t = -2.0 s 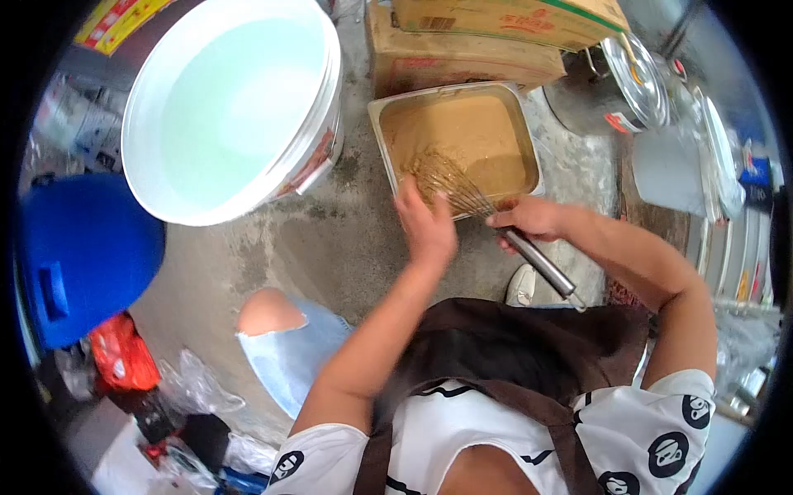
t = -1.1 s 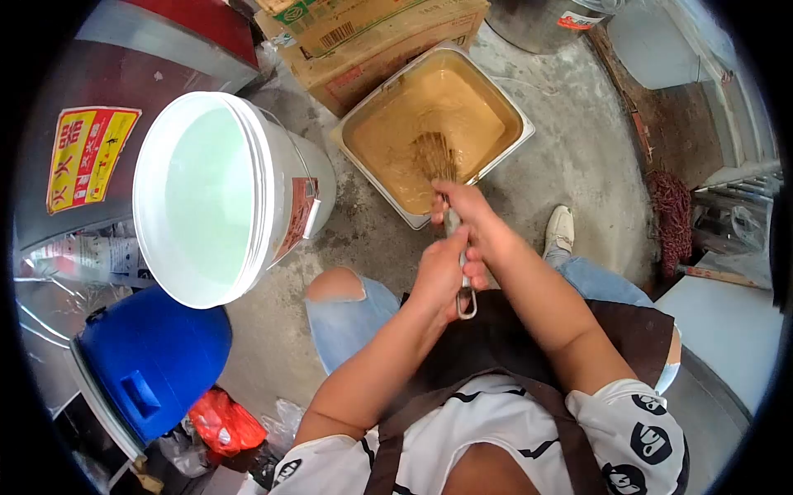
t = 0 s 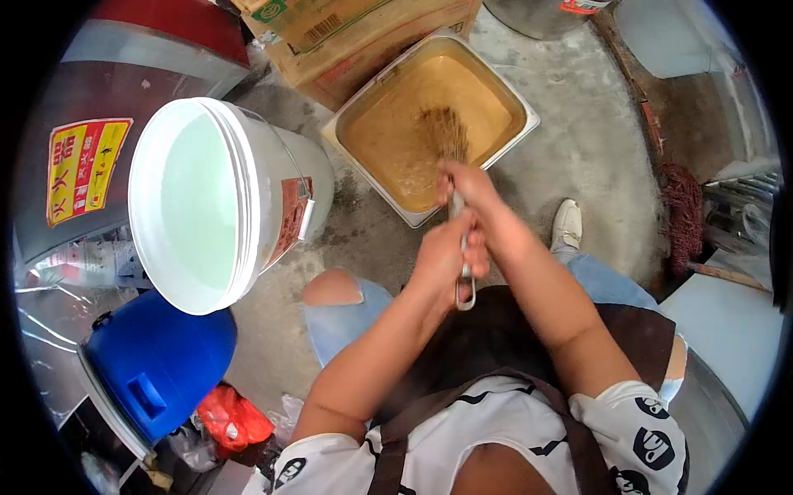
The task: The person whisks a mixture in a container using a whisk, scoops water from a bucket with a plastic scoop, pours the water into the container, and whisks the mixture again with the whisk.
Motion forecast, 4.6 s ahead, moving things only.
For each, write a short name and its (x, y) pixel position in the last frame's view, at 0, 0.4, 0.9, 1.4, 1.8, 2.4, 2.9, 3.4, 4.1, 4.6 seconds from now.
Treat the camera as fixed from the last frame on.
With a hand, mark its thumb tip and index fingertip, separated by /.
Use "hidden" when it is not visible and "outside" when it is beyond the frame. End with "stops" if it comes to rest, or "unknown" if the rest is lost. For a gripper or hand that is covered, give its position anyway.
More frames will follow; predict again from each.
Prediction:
metal wire whisk: (455, 196) (449, 183) (435, 202) (455, 202) (504, 136) (462, 105) (480, 103) (493, 74) (495, 75) (476, 87)
left hand: (465, 213)/(472, 223) (453, 199)/(463, 209) (444, 220)/(455, 229) (478, 227)/(486, 237) (486, 243)/(491, 236) (376, 277)/(394, 266) (323, 293)/(349, 277) (297, 305)/(323, 284) (309, 309)/(332, 289) (324, 303)/(350, 284)
right hand: (438, 161)/(440, 174) (436, 150)/(437, 166) (418, 173)/(423, 188) (437, 179)/(441, 190) (498, 146)/(510, 140) (451, 124)/(455, 112) (474, 114)/(478, 109) (493, 78)/(496, 74) (501, 78)/(504, 76) (471, 99)/(475, 95)

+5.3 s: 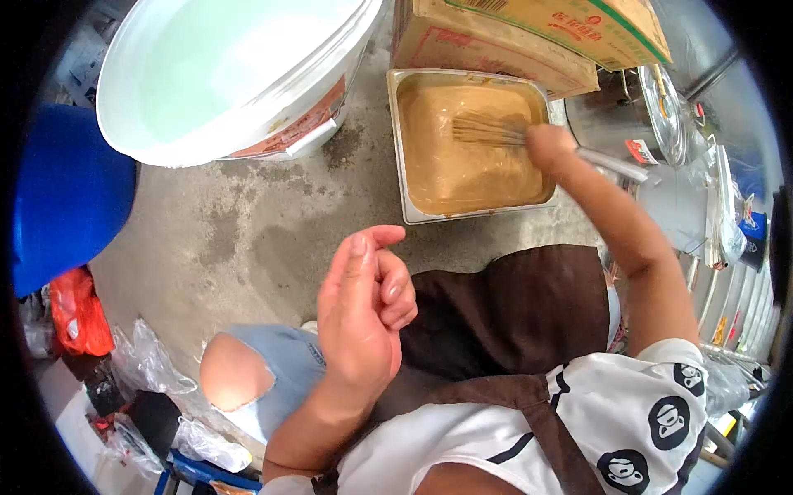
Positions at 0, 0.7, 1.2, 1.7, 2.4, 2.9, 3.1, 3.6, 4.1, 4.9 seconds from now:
metal wire whisk: (543, 141) (556, 139) (520, 160) (551, 161) (543, 164) (565, 143) (526, 164) (561, 163) (566, 142) (562, 139)
left hand: (355, 239)/(400, 234) (363, 232)/(405, 227) (376, 230)/(414, 224) (365, 221)/(402, 219) (377, 224)/(415, 221) (375, 223)/(412, 221) (385, 218)/(421, 217) (379, 220)/(415, 218) (384, 222)/(418, 220) (388, 219)/(420, 219)
right hand: (533, 155)/(534, 153) (548, 148)/(548, 147) (526, 158)/(525, 159) (548, 162)/(550, 161) (545, 163)/(546, 163) (563, 151)/(562, 149) (533, 166)/(532, 164) (558, 165)/(558, 164) (558, 149)/(558, 148) (554, 149)/(554, 147)

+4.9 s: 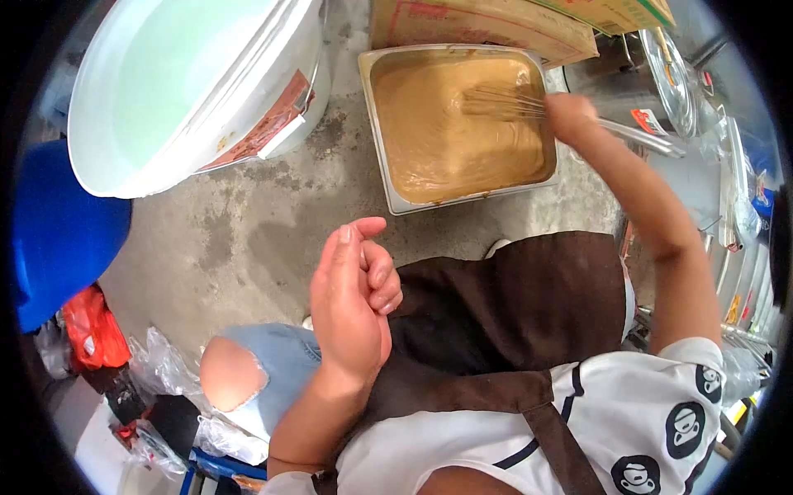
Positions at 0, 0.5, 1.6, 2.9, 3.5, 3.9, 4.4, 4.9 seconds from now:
metal wire whisk: (560, 111) (522, 143) (537, 117) (521, 137) (584, 126) (521, 172) (568, 148) (500, 124)
left hand: (343, 230)/(384, 223) (356, 225)/(398, 221) (345, 225)/(386, 220) (346, 220)/(386, 216) (309, 234)/(354, 224) (308, 249)/(352, 241) (328, 254)/(375, 245) unknown
right hand: (552, 122)/(552, 120) (525, 148)/(525, 149) (534, 130)/(535, 126) (521, 144)/(522, 140) (583, 132)/(579, 129) (507, 198)/(512, 184) (558, 172)/(567, 159) (476, 148)/(493, 131)

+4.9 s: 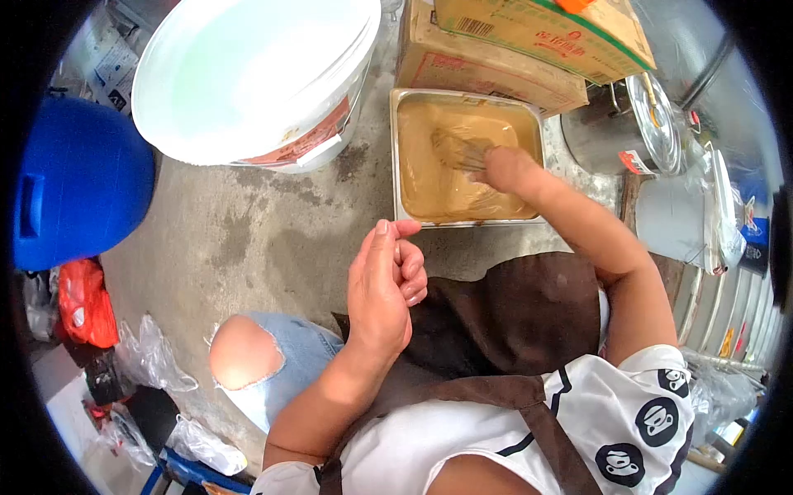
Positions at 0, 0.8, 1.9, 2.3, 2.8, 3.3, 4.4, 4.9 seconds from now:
metal wire whisk: (501, 163) (553, 159) (524, 165) (522, 188) stops
orange plastic scoop: (574, 4) (574, 4) (574, 4) (574, 4) outside (284, 23) (230, 39) outside
right hand: (479, 179)/(494, 167) (529, 163)/(541, 160) (513, 170)/(518, 170) (592, 41)/(590, 54) outside outside (284, 10)/(284, 24) outside

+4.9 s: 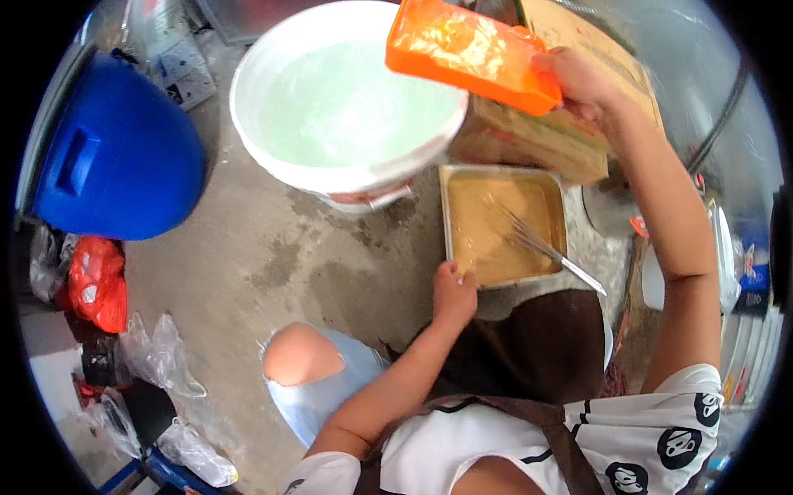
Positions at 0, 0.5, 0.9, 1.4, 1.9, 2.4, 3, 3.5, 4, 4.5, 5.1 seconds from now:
orange plastic scoop: (472, 53) (568, 200) (560, 209) (583, 132) (400, 85) (342, 102) (458, 51) (576, 190) (559, 201) (630, 114) (620, 94)
left hand: (469, 272)/(455, 265) (473, 282)/(456, 275) (476, 282)/(458, 275) (475, 280)/(458, 271) (468, 275)/(452, 266) (453, 271)/(442, 264) (471, 275)/(458, 268) (477, 283)/(462, 277) (484, 282)/(467, 276) (479, 279)/(462, 272) (464, 263)/(448, 255)
right hand: (534, 64)/(533, 86) (601, 211)/(600, 222) (596, 201)/(601, 200) (621, 133)/(617, 130) (442, 71)/(445, 68) (375, 89)/(377, 100) (511, 47)/(512, 67) (613, 197)/(611, 207) (594, 203)/(599, 201) (660, 135)/(652, 138) (537, 244)/(542, 222)

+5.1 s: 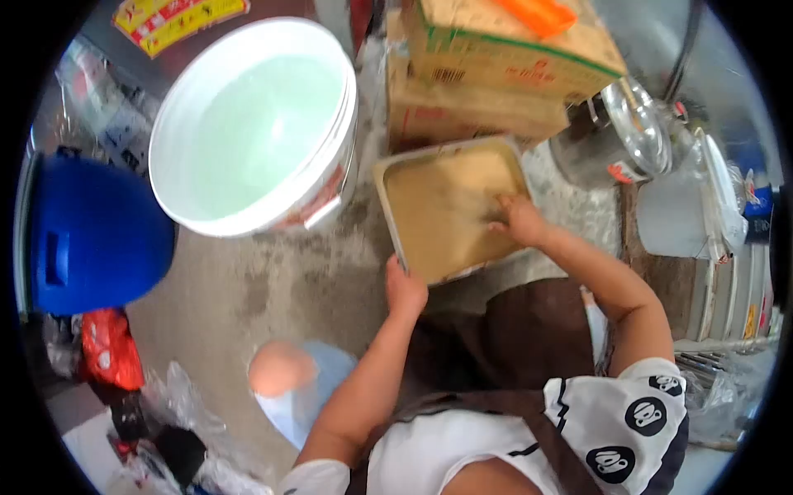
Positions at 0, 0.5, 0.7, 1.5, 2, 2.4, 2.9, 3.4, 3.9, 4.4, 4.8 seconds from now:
metal wire whisk: (518, 218) (491, 200) (484, 203) (556, 214) (533, 182) (489, 200) (522, 233) (559, 195) (512, 185) (499, 223) (542, 217)
right hand: (496, 221)/(498, 196) (474, 212)/(476, 194) (461, 218)/(467, 206) (542, 225)/(544, 220) (510, 192)/(515, 190) (466, 220)/(473, 210) (511, 256)/(513, 249) (545, 205)/(547, 201) (497, 198)/(496, 195) (483, 253)/(488, 239) (531, 236)/(532, 231)

